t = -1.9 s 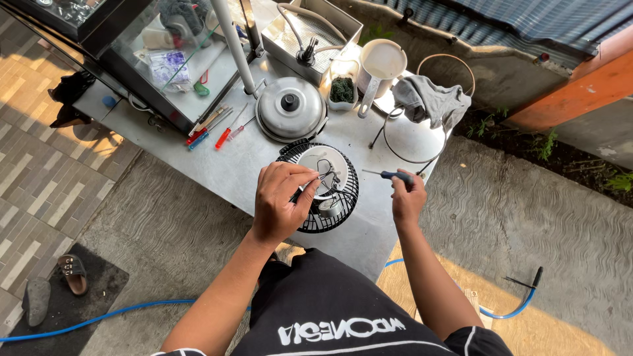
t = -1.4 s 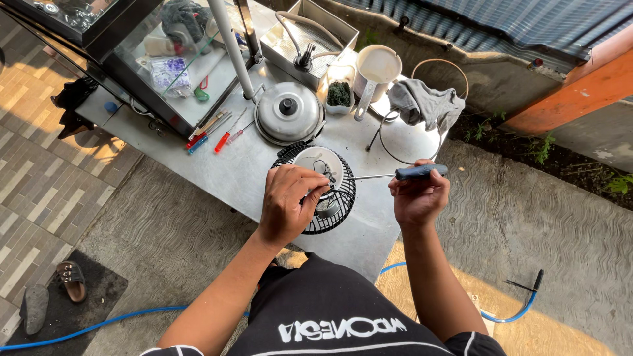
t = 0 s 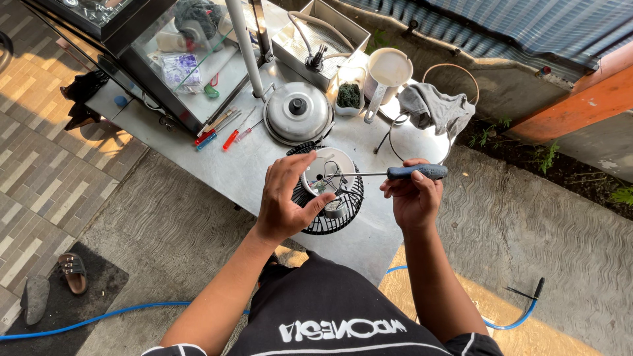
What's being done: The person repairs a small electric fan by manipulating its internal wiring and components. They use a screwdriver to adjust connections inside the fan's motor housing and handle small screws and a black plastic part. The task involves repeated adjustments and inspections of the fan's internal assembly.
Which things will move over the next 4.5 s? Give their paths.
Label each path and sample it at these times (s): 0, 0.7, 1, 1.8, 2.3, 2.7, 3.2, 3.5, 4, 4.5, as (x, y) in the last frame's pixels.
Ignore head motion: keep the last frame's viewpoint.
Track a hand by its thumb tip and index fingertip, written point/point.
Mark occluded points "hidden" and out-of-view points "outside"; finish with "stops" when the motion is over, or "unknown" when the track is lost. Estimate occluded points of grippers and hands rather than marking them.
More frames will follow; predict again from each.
small fan with black grille and white base: (325, 185) (320, 186) (320, 189) (316, 189) (314, 191) (314, 195) (316, 196) (312, 196) (297, 186) (289, 180)
screwdriver with dark blue handle: (392, 173) (382, 180) (360, 188) (334, 190) (315, 188) (311, 194) (311, 197) (309, 193) (289, 178) hidden
left hand: (334, 198)/(313, 156) (331, 207)/(315, 160) (332, 212)/(319, 164) (336, 215)/(320, 163) (324, 221)/(315, 166) (322, 222)/(317, 164) (325, 223)/(318, 163) (324, 220)/(315, 163) (307, 212)/(309, 156) (290, 204)/(306, 154)
right hand: (418, 174)/(407, 162) (397, 181)/(395, 171) (357, 192)/(361, 180) (328, 200)/(328, 179) (322, 195)/(305, 173) (318, 201)/(305, 185) (315, 207)/(308, 194) (318, 202)/(305, 187) (294, 191)/(283, 166) (271, 183)/(269, 160)

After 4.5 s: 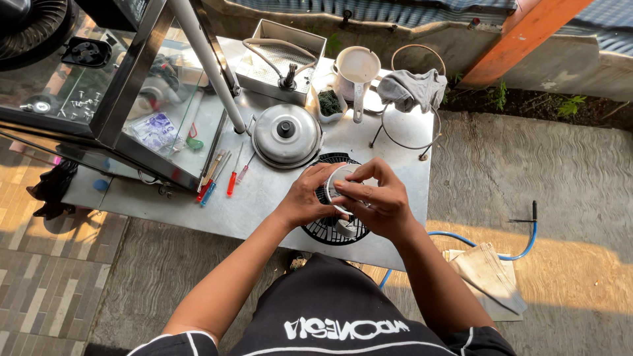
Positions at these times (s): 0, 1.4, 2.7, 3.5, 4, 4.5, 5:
screwdriver with dark blue handle: hidden (340, 188) (348, 203) (339, 208) (345, 203) (349, 201) (352, 192)
left hand: (345, 217)/(344, 165) (344, 217)/(350, 170) (343, 219)/(352, 174) stops
right hand: (336, 203)/(336, 182) (342, 197)/(337, 173) (340, 215)/(338, 186) (332, 222)/(332, 199) (342, 213)/(344, 192) (347, 210)/(342, 190) (349, 204)/(349, 180)

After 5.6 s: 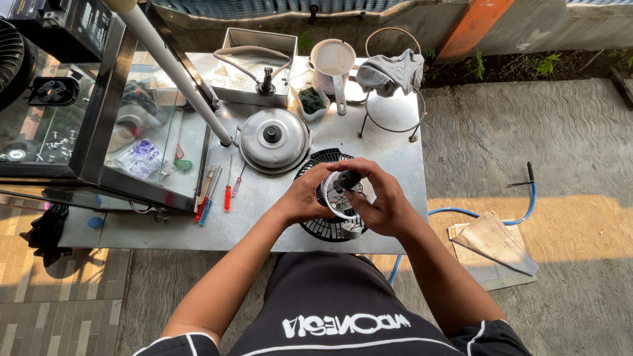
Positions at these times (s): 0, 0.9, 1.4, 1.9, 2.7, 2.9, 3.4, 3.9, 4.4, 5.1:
small fan with black grille and white base: (335, 194) (335, 194) (336, 194) (334, 194) (334, 194) (334, 193) (333, 194) (336, 193) (342, 186) (369, 171)
screwdriver with dark blue handle: (345, 183) (338, 198) (341, 208) (335, 199) (337, 196) (341, 195) (350, 193) (358, 191) (392, 200) (424, 195)
left hand: (341, 215)/(343, 171) (339, 213)/(346, 166) (333, 213)/(346, 168) (339, 211)/(346, 165) (340, 212)/(347, 167) (341, 212)/(346, 165) (340, 208)/(343, 163) (351, 221)/(338, 162) (362, 206)/(347, 160) (386, 189)/(364, 163)
right hand: (340, 197)/(342, 165) (341, 202)/(331, 184) (340, 215)/(329, 199) (329, 207)/(331, 176) (339, 206)/(328, 187) (335, 214)/(327, 195) (333, 222)/(327, 203) (355, 203)/(353, 176) (407, 213)/(395, 188) (441, 207)/(426, 193)

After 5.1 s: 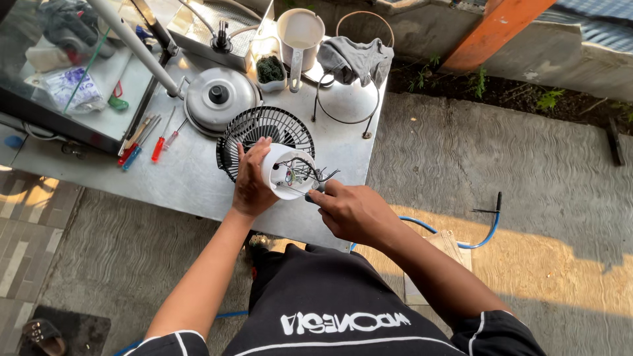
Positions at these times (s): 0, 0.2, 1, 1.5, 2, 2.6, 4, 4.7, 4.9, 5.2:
screwdriver with dark blue handle: (309, 196) (311, 201) (312, 201) (315, 203) (307, 206) (314, 196) (317, 202) (319, 199) stops
left hand: (296, 181)/(268, 148) (296, 184)/(272, 155) (299, 178)/(277, 156) (296, 178)/(279, 158) (296, 181)/(279, 159) (300, 180)/(283, 157) (300, 177)/(286, 152) stops
right hand: (322, 212)/(311, 194) (325, 216)/(308, 200) (324, 219)/(316, 201) (316, 214)/(314, 202) (323, 225)/(308, 204) (328, 213)/(321, 198) (326, 214)/(320, 197) (324, 205)/(319, 196) (334, 208)/(329, 192) (328, 214)/(318, 195)

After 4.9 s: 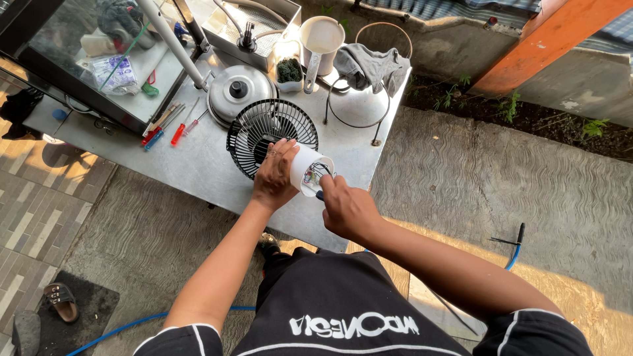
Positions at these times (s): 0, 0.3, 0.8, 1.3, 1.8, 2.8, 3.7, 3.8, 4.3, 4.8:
small fan with black grille and white base: (290, 155) (290, 155) (290, 155) (289, 152) (289, 149) (286, 146) (285, 143) (285, 143) (283, 143) (279, 143)
screwdriver with dark blue handle: (319, 194) (320, 190) (321, 191) (321, 193) (318, 184) (316, 180) (313, 178) (313, 179) (316, 185) (308, 185)
left hand: (308, 175)/(295, 147) (307, 172)/(295, 146) (307, 175)/(294, 147) (305, 172)/(296, 146) (306, 170)/(295, 143) (305, 166)/(294, 139) (305, 162)/(296, 136) (303, 164)/(296, 137) (302, 167)/(295, 137) (274, 151)/(294, 162)
right hand: (332, 203)/(329, 187) (325, 208)/(317, 189) (331, 204)/(326, 190) (323, 200)/(320, 186) (333, 203)/(319, 184) (325, 199)/(317, 180) (324, 196)/(313, 177) (323, 196)/(310, 179) (316, 192)/(311, 181) (315, 194)/(307, 181)

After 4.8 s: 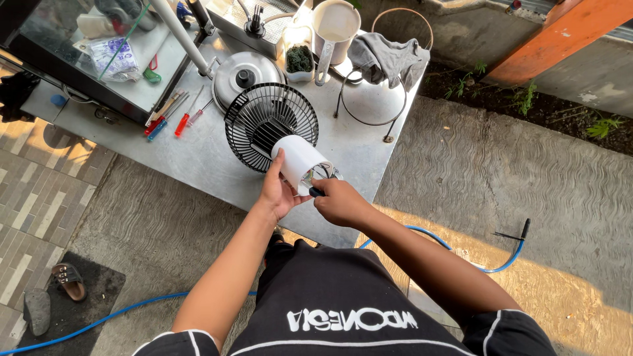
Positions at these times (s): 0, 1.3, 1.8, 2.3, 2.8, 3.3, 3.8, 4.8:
screwdriver with dark blue handle: (315, 191) (304, 183) (304, 183) (309, 178) (304, 195) (305, 196) (363, 163) (342, 163)
left hand: (279, 153)/(299, 163) (259, 131)/(296, 139) (258, 130)/(297, 138) (276, 137)/(303, 143) (283, 149)/(303, 153) (270, 151)/(297, 150) (246, 157)/(291, 158) (265, 162)/(301, 175)
right hand: (322, 201)/(313, 185) (311, 193)/(303, 183) (310, 193)/(301, 179) (315, 197)/(302, 178) (308, 204)/(302, 191) (303, 205)/(296, 187) (365, 174)/(359, 161) (302, 195)/(306, 177)

